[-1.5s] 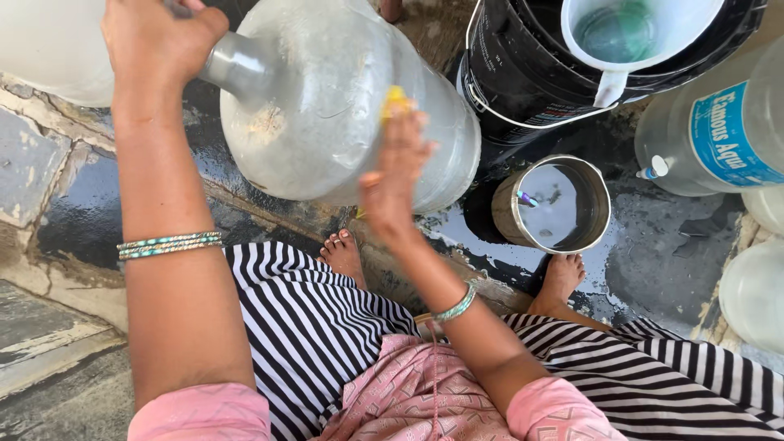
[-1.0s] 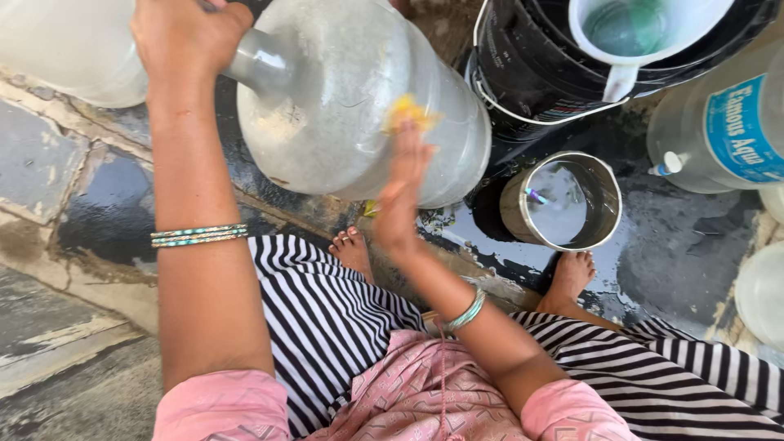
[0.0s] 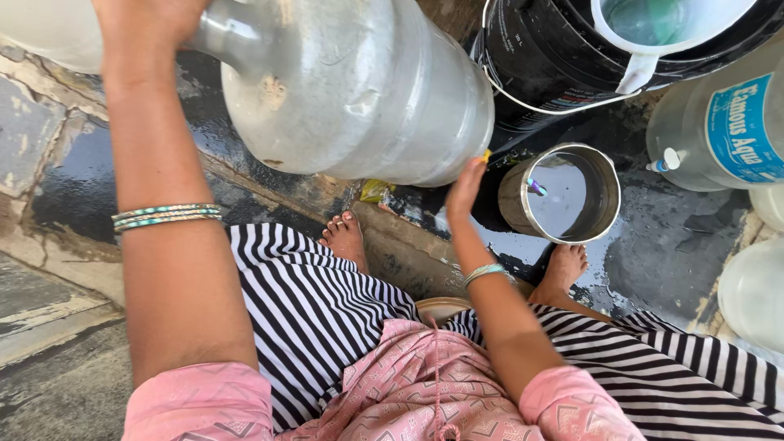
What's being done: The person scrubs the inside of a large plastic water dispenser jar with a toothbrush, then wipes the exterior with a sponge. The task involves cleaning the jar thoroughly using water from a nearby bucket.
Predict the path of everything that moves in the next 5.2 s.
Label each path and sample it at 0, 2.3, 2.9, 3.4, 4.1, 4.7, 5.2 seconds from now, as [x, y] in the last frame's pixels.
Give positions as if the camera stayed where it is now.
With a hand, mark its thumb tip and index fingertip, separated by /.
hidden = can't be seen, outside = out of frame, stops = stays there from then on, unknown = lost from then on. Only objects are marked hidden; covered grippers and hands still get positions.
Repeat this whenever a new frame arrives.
large clear plastic water jar: [361, 83] hidden [370, 91] [364, 90] [338, 94] [341, 112] [336, 112]
yellow sponge: [485, 157] [450, 96] [485, 134] [488, 136] [485, 131] [558, 155] [514, 132]
right hand: [481, 141]/[491, 136] [449, 131]/[444, 115] [461, 152]/[485, 124] [469, 138]/[487, 113] [473, 132]/[492, 119] [548, 158]/[555, 154] [514, 137]/[520, 127]

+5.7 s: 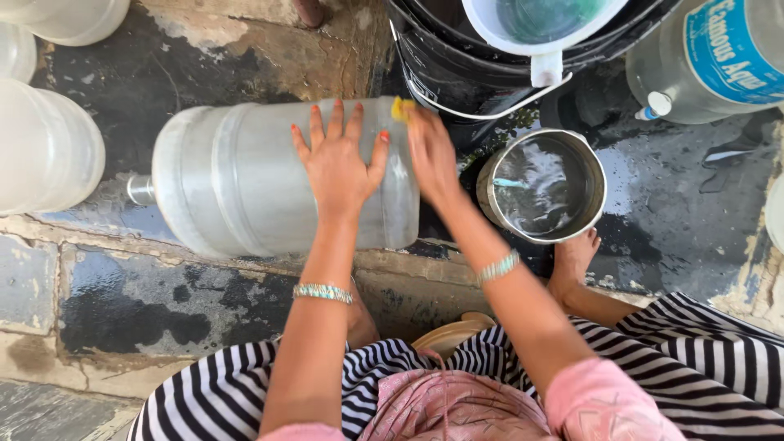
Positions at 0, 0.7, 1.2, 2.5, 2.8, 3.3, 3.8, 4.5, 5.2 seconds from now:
large clear plastic water jar: [284, 176] [282, 176] [281, 168] [334, 188] [347, 178] [345, 186] [341, 181] [339, 193] [331, 187]
yellow sponge: [402, 110] [413, 164] [406, 166] [307, 193] [379, 104] [281, 175] [287, 231] [428, 83] [426, 108]
left hand: [383, 135]/[356, 109] [376, 137]/[350, 109] [370, 120]/[346, 97] [228, 190]/[202, 192] [246, 173]/[223, 165] [204, 194]/[215, 184] [228, 186]/[211, 168] [233, 207]/[197, 205] [222, 193]/[203, 194]
right hand: [415, 130]/[409, 114] [426, 163]/[403, 158] [445, 157]/[400, 160] [321, 214]/[304, 193] [361, 143]/[376, 90] [277, 211]/[284, 167] [283, 278]/[272, 214] [384, 103]/[420, 65] [390, 149]/[420, 93]

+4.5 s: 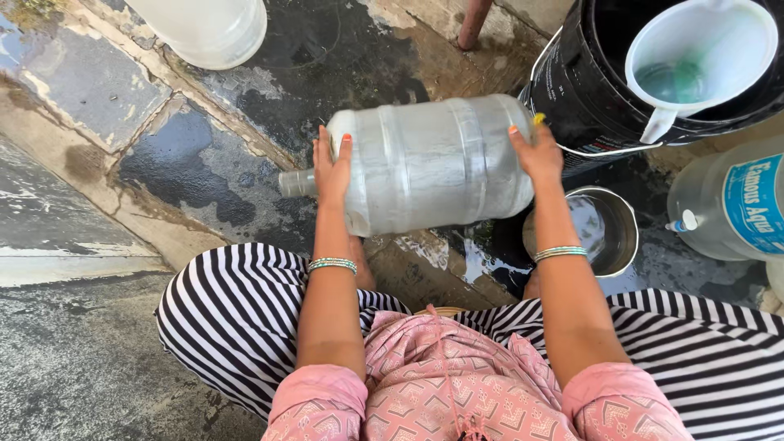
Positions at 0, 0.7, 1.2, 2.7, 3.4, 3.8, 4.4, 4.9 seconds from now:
yellow sponge: [538, 120] [533, 133] [483, 146] [397, 136] [453, 150] [529, 145] [502, 149] [466, 137]
left hand: [351, 128]/[316, 116] [344, 116]/[321, 113] [339, 114]/[318, 111] [353, 122]/[322, 131] [350, 117]/[325, 124] [347, 116]/[323, 123] [333, 112]/[320, 113] [349, 133]/[315, 130]
right hand: [502, 116]/[536, 107] [490, 149]/[532, 122] [442, 173]/[464, 152] [376, 173]/[402, 133] [418, 184]/[445, 154] [485, 159]/[514, 128] [456, 168]/[490, 137] [509, 124]/[544, 125]

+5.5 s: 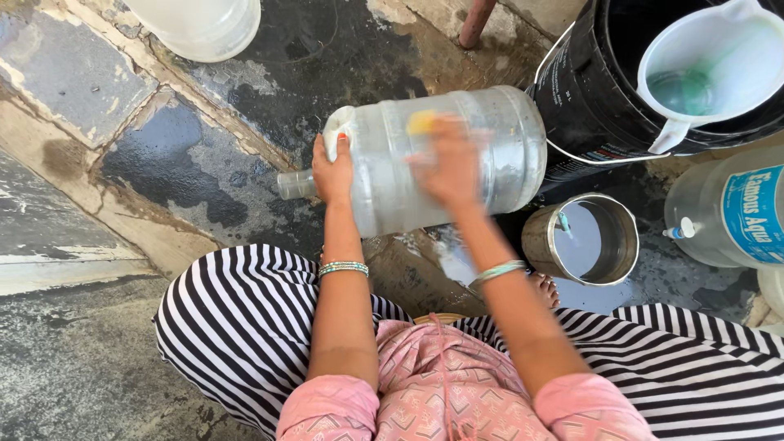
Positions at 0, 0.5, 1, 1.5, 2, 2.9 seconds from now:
large clear plastic water jar: [431, 160] [431, 154] [428, 143] [433, 169] stops
yellow sponge: [424, 124] [366, 169] [546, 141] [386, 134] [526, 129] [393, 188]
right hand: [405, 157]/[433, 116] [352, 206]/[359, 161] [522, 134]/[543, 126] [369, 158]/[389, 133] [486, 140]/[525, 114] [381, 228]/[395, 180]

